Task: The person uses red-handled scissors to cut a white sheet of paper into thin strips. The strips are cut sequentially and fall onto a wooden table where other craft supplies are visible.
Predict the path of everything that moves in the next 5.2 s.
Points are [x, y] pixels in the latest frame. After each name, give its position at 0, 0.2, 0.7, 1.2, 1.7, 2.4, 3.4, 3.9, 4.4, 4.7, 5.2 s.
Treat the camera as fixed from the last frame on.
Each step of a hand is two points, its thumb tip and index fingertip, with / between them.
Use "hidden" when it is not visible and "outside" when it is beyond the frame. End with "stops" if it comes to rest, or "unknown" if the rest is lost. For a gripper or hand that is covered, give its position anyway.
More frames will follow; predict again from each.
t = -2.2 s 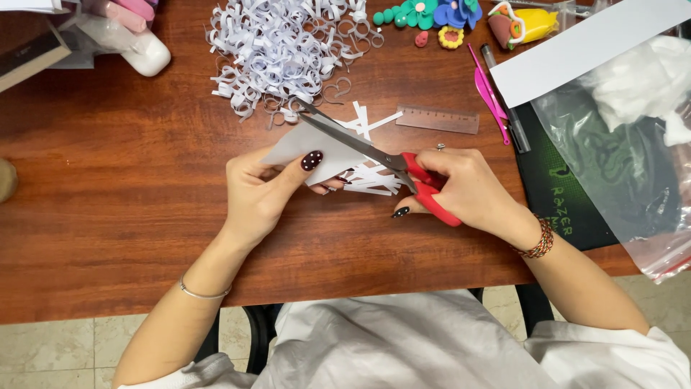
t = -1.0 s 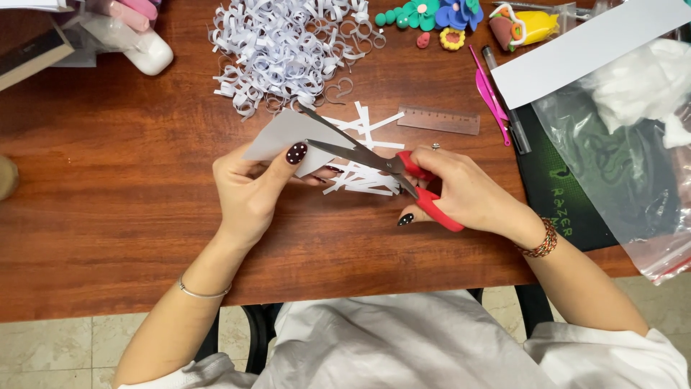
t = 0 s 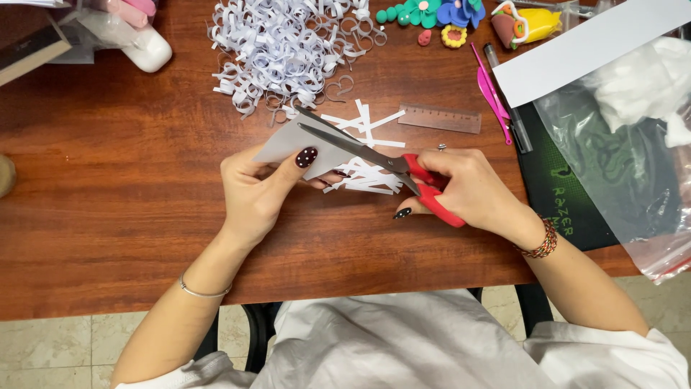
left hand: [309, 155]/[323, 158] [311, 154]/[326, 158] [319, 161]/[329, 162] [311, 157]/[323, 159] [296, 147]/[310, 149] [315, 158]/[323, 153] [311, 158]/[324, 157] [324, 163]/[332, 161] [319, 163]/[330, 167] [300, 153]/[315, 156] [306, 158]/[321, 160]
right hand: [399, 197]/[427, 187] [401, 200]/[430, 189] [404, 194]/[431, 188] [398, 202]/[423, 187] [399, 224]/[415, 183] [396, 222]/[413, 183] [398, 202]/[427, 191] [405, 194]/[432, 191] [409, 193]/[433, 191] [401, 215]/[420, 184] [397, 226]/[412, 187]

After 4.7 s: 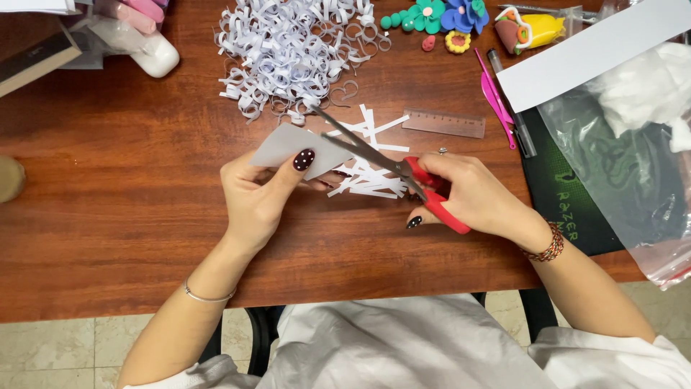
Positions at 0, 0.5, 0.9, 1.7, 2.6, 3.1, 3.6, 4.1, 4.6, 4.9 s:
white sheet of paper: [299, 149] [307, 152] [307, 153] [309, 157] [323, 158] [296, 144] [314, 153] stops
left hand: [306, 159]/[321, 161] [312, 163]/[326, 165] [316, 165]/[326, 161] [317, 164]/[329, 165] [333, 175]/[345, 179] [311, 161]/[325, 161] [321, 168]/[334, 167] stops
right hand: [405, 220]/[424, 189] [401, 230]/[416, 192] [399, 229]/[416, 194] [404, 208]/[435, 196] [406, 199]/[434, 193] [405, 223]/[421, 186] [401, 230]/[417, 190] [400, 216]/[429, 194] [404, 208]/[434, 195] [408, 201]/[436, 195]

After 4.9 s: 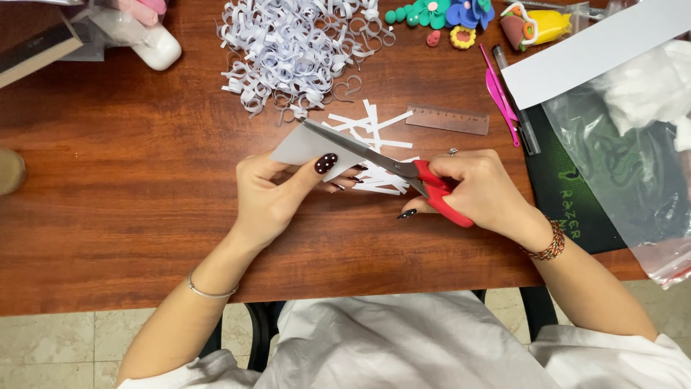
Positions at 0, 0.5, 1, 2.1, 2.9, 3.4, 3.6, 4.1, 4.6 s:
white sheet of paper: [316, 151] [318, 152] [307, 146] [318, 153] [325, 158] [331, 153] [331, 154] [298, 136] [319, 148]
left hand: [323, 163]/[334, 165] [326, 165]/[338, 166] [320, 163]/[332, 163] [325, 166]/[338, 164] [337, 168]/[350, 169] [343, 171]/[353, 175] [342, 171]/[353, 175] [315, 154]/[329, 156] [330, 163]/[344, 165]
right hand: [411, 198]/[440, 192] [412, 203]/[439, 196] [404, 229]/[420, 188] [400, 214]/[430, 195] [405, 206]/[436, 193] [407, 200]/[438, 192] [407, 201]/[440, 192] [405, 222]/[423, 182] [403, 227]/[417, 186]

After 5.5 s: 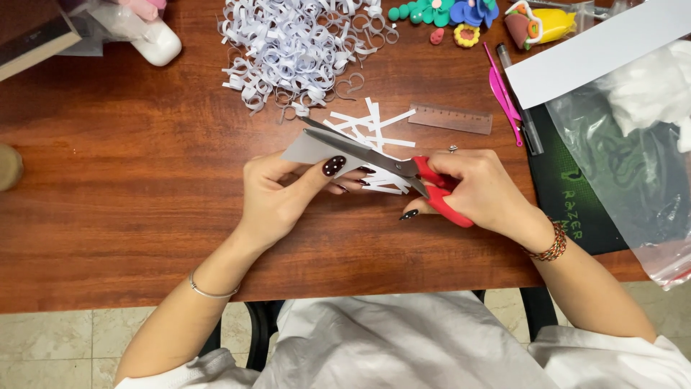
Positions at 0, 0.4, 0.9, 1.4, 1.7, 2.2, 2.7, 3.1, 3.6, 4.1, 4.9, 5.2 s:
white sheet of paper: [322, 153] [329, 157] [331, 155] [311, 142] [322, 150] [318, 156] [327, 160] [331, 153] [303, 142] [327, 157] [331, 164] [332, 158]
left hand: [337, 165]/[351, 163] [345, 170]/[357, 171] [344, 171]/[356, 173] [322, 160]/[334, 161] [329, 164]/[343, 164] [327, 164]/[335, 158] [345, 173]/[357, 174] [337, 171]/[343, 174] [314, 159]/[318, 163] [324, 175]/[329, 175] [337, 175]/[342, 177] [338, 173]/[342, 178]
right hand: [412, 191]/[441, 190] [409, 191]/[439, 190] [415, 194]/[441, 191] [403, 224]/[421, 187] [401, 227]/[418, 190] [403, 210]/[433, 194] [406, 201]/[437, 193] [410, 198]/[440, 192] [407, 224]/[427, 187] [404, 228]/[423, 193] [407, 203]/[439, 194] [410, 204]/[442, 195]

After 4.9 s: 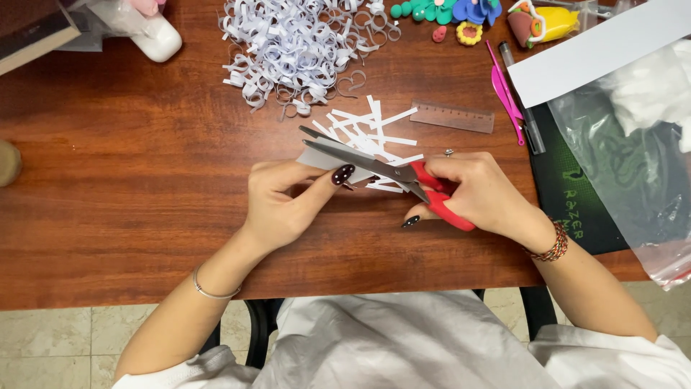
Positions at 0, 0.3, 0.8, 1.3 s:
white sheet of paper: [333, 162] [334, 156] [329, 154] [310, 144]
left hand: [339, 173]/[344, 176] [340, 171]/[343, 177] [333, 171]/[338, 176] [318, 162]/[322, 166]
right hand: [408, 202]/[440, 193] [411, 203]/[443, 194] [411, 206]/[441, 195] [405, 230]/[427, 192]

